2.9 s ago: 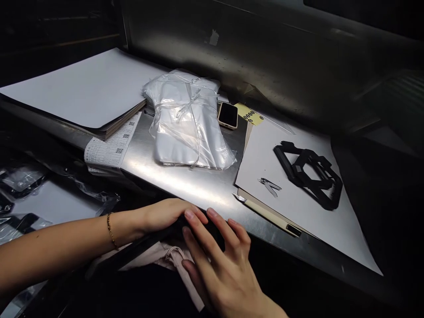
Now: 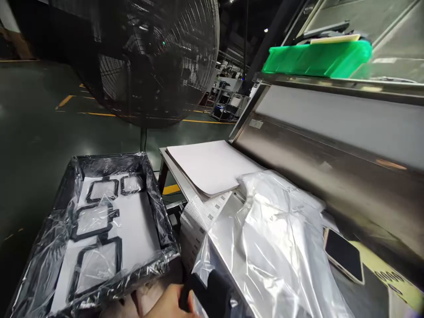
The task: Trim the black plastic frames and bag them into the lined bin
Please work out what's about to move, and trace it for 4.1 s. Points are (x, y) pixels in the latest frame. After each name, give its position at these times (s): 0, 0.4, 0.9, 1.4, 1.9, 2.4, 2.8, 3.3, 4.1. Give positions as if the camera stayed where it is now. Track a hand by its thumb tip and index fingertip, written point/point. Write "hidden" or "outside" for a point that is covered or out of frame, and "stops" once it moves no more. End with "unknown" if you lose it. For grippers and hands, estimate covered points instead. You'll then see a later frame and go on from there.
black plastic frame: (212, 299) outside outside outside outside outside outside outside outside
left hand: outside/(194, 314) (195, 310)/(181, 312) outside (179, 287)/(175, 288) outside outside/(185, 317) (176, 306)/(171, 317) outside outside

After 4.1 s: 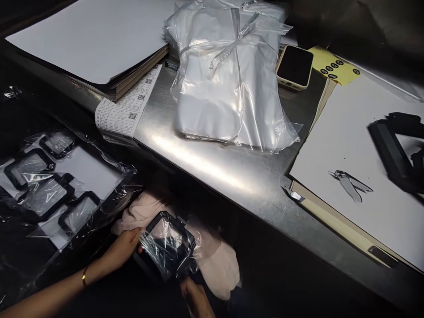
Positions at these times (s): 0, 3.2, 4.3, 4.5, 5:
black plastic frame: (399, 155) (399, 155) (236, 222) (205, 235) (214, 224)

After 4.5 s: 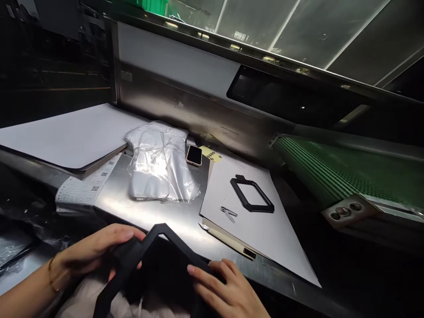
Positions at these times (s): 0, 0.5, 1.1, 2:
black plastic frame: (152, 278) (162, 270) (162, 276) hidden
left hand: (137, 229)/(149, 237) (117, 291)/(126, 266) (127, 314)/(126, 256) unknown
right hand: (207, 299)/(195, 282) (207, 254)/(203, 235) (202, 270)/(199, 244) (231, 222)/(231, 214)

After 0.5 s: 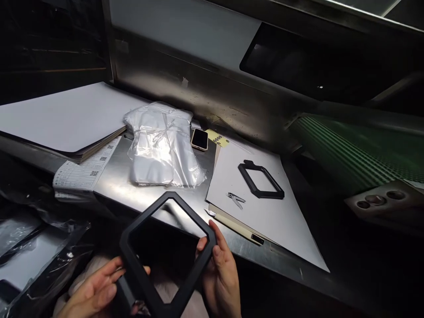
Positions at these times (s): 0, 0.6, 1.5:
left hand: (121, 277)/(131, 251) (133, 297)/(130, 242) unknown
right hand: (216, 243)/(211, 223) (211, 261)/(207, 232) (239, 208)/(239, 201)

